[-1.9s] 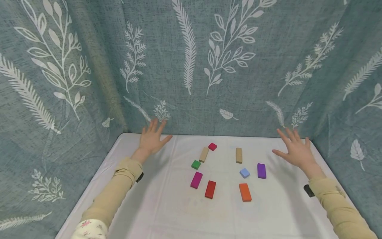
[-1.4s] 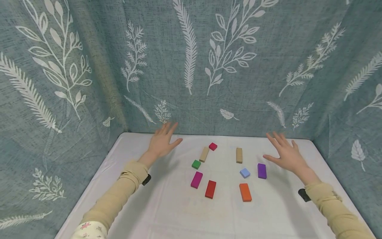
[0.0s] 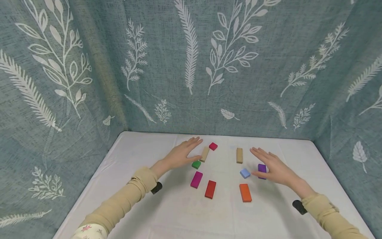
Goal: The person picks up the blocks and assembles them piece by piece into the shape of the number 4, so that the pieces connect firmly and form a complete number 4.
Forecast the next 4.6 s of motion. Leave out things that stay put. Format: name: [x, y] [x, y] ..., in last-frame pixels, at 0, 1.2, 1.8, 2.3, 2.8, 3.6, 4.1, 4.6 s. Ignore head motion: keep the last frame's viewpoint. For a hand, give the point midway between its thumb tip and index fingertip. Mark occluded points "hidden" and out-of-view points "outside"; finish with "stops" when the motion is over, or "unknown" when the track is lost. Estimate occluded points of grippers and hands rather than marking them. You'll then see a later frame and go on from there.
red rectangular block: [210, 189] [210, 189] [211, 189] [211, 189] [212, 190] [214, 190] [223, 187] [229, 184]
left hand: [194, 148] [205, 178] [203, 186] [203, 187] [204, 188] [206, 187] [215, 185] [221, 182]
right hand: [242, 160] [237, 180] [235, 190] [236, 190] [237, 190] stops

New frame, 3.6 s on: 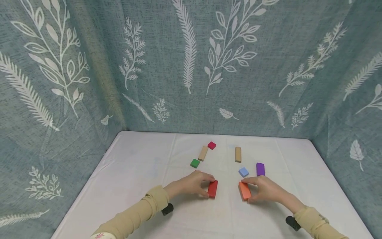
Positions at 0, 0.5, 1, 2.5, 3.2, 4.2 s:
red rectangular block: [213, 189] [221, 187] [227, 183] stops
orange rectangular block: [245, 191] [246, 190] [245, 189] [244, 189] [242, 189] [234, 196]
left hand: [205, 187] [213, 184] [219, 182] stops
right hand: [235, 189] [236, 188] [236, 187] [235, 188] [233, 188] [224, 194]

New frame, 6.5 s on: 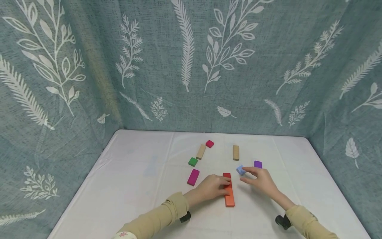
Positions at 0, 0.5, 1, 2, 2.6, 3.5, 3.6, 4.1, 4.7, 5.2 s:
light blue square block: [241, 171] [241, 171] [241, 170] [241, 170] [241, 169] [239, 162] [239, 162] [237, 158] [235, 153] [232, 156]
right hand: [232, 172] [235, 169] [233, 169] [233, 169] [233, 168] [232, 162] [231, 161] [229, 158] [228, 153] [224, 156]

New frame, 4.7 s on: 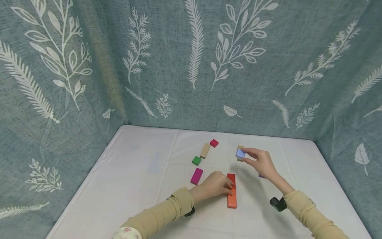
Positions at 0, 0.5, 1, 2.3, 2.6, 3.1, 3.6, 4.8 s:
light blue square block: [241, 153] [237, 157] [234, 163] [232, 169] stops
right hand: [233, 154] [230, 156] [226, 162] [224, 168] [224, 169] [224, 169] [224, 169] [228, 164]

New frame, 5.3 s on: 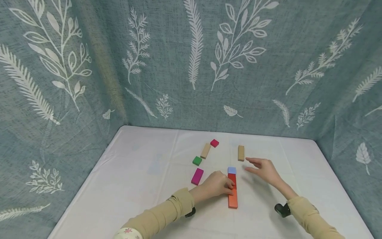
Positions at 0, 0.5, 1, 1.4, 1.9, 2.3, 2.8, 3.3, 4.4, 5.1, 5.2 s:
purple rectangular block: [264, 169] [264, 169] [264, 169] [264, 169] [264, 169] [263, 169] [263, 169] [263, 170] [267, 155] [263, 153] [261, 153]
right hand: [236, 162] [247, 160] [256, 158] [261, 159] [257, 168] [254, 167] [253, 168] [254, 168] [259, 153] [255, 152] [253, 152]

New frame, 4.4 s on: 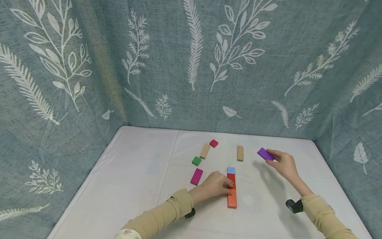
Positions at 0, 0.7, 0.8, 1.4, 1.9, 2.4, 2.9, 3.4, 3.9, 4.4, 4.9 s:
purple rectangular block: [266, 155] [262, 154] [260, 154] [256, 155] [253, 156] [250, 159] [247, 165] [245, 168] [244, 169] stops
right hand: [258, 154] [254, 152] [252, 153] [248, 153] [244, 154] [241, 157] [238, 163] [237, 166] [235, 168] stops

